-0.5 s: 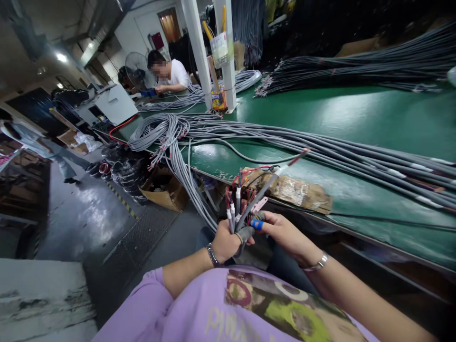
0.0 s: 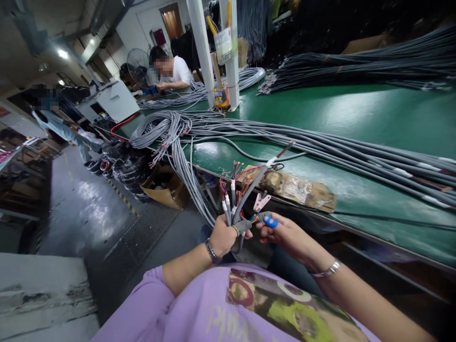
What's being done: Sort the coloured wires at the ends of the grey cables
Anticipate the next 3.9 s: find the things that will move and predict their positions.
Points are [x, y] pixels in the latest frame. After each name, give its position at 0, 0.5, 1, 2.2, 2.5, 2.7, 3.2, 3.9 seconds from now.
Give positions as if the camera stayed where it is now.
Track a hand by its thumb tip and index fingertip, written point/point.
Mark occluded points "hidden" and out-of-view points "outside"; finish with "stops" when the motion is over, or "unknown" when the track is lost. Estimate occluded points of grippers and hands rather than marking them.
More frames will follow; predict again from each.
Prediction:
left hand: [254, 219]/[249, 230] [251, 221]/[248, 231] [251, 222]/[248, 231] [247, 219]/[246, 226] [258, 214]/[255, 225] [260, 212]/[258, 225] [262, 215]/[257, 229] [258, 214]/[255, 224]
right hand: [260, 217]/[258, 223] [251, 219]/[255, 226] [247, 217]/[248, 225] [269, 206]/[258, 214] [268, 194]/[255, 202] [267, 194]/[249, 202] [270, 191]/[249, 202] [271, 195]/[255, 203]

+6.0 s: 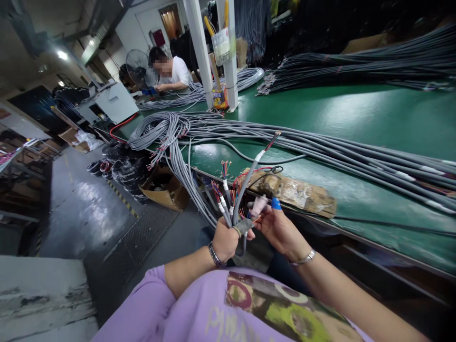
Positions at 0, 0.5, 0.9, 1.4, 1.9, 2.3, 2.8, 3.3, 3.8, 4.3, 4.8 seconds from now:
bunch of grey cables with coloured wire ends: [231, 215] [239, 221] [230, 216] [227, 216] [233, 210] [235, 212] [229, 214] [233, 213] [231, 218] stops
left hand: [253, 218]/[252, 232] [262, 235]/[255, 243] [253, 222]/[251, 237] [250, 220]/[250, 231] [257, 216]/[253, 227] [257, 217]/[254, 230] [251, 215]/[251, 229] [254, 215]/[254, 229] [252, 223]/[252, 237] [258, 229]/[254, 239] [256, 228]/[253, 238]
right hand: [272, 198]/[256, 210] [251, 226]/[251, 230] [254, 223]/[257, 229] [268, 209]/[259, 220] [268, 200]/[256, 213] [270, 197]/[254, 208] [266, 199]/[258, 207] [268, 195]/[254, 202] [261, 213]/[254, 221] [258, 221]/[256, 224] [252, 224]/[255, 229]

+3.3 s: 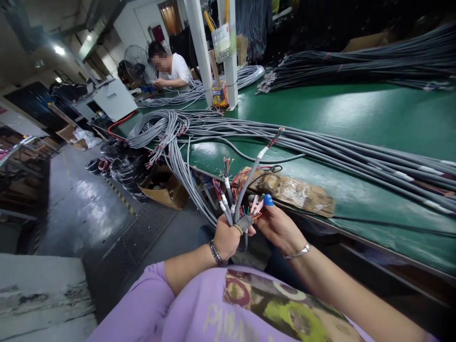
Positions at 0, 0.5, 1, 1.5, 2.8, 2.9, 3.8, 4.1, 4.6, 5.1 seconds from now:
left hand: [253, 214]/[252, 228] [251, 222]/[250, 236] [256, 228]/[252, 238] [254, 227]/[251, 237] [253, 218]/[249, 228] [252, 220]/[247, 231] [250, 224]/[247, 237] [248, 220]/[246, 231] stops
right hand: [267, 194]/[252, 201] [259, 212]/[252, 220] [257, 220]/[254, 223] [250, 223]/[254, 228] [267, 196]/[254, 206] [269, 197]/[255, 207] [250, 220]/[254, 227] [266, 202]/[259, 210] [267, 196]/[252, 202] [270, 195]/[256, 203]

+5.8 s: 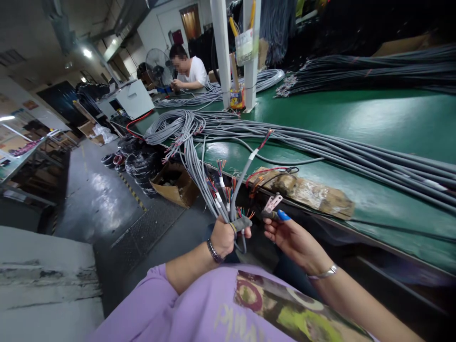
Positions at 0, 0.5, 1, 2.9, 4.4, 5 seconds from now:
bunch of grey cables with coloured wire ends: [228, 212] [234, 222] [251, 247] [192, 223] [237, 215] [239, 218]
left hand: [249, 216]/[248, 230] [259, 236]/[256, 232] [260, 276]/[255, 262] [206, 231]/[213, 239] [263, 230]/[253, 235] [264, 232]/[258, 244]
right hand: [277, 212]/[270, 215] [277, 230]/[273, 231] [301, 254]/[304, 259] unknown

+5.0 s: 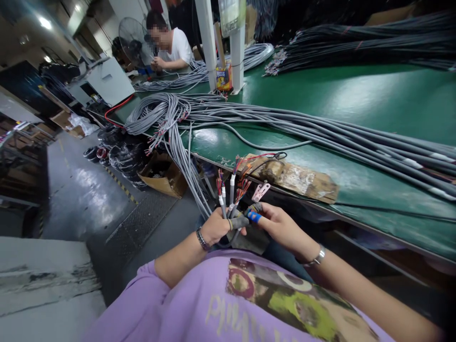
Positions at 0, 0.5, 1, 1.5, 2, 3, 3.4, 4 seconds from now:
bunch of grey cables with coloured wire ends: [227, 209] [227, 206] [226, 208] [229, 210] [233, 198] [231, 203] [231, 200] [230, 197]
left hand: [252, 221]/[246, 232] [252, 211]/[245, 224] [250, 214]/[245, 227] [254, 217]/[247, 229] [261, 207]/[252, 216] [259, 209]/[254, 221] [258, 206]/[253, 217] [257, 206]/[251, 214]
right hand: [247, 215]/[248, 219] [252, 213]/[254, 220] [251, 214]/[251, 217] [265, 201]/[270, 207] [269, 184]/[255, 193] [264, 188]/[257, 192] [263, 190]/[257, 196] [270, 182]/[255, 191]

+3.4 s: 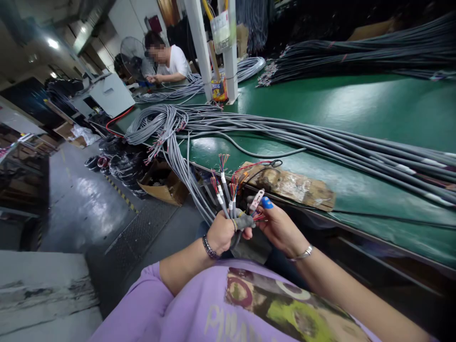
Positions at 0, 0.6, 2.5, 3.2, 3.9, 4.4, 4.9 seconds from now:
right hand: [260, 198]/[255, 204] [266, 191]/[252, 199] unknown

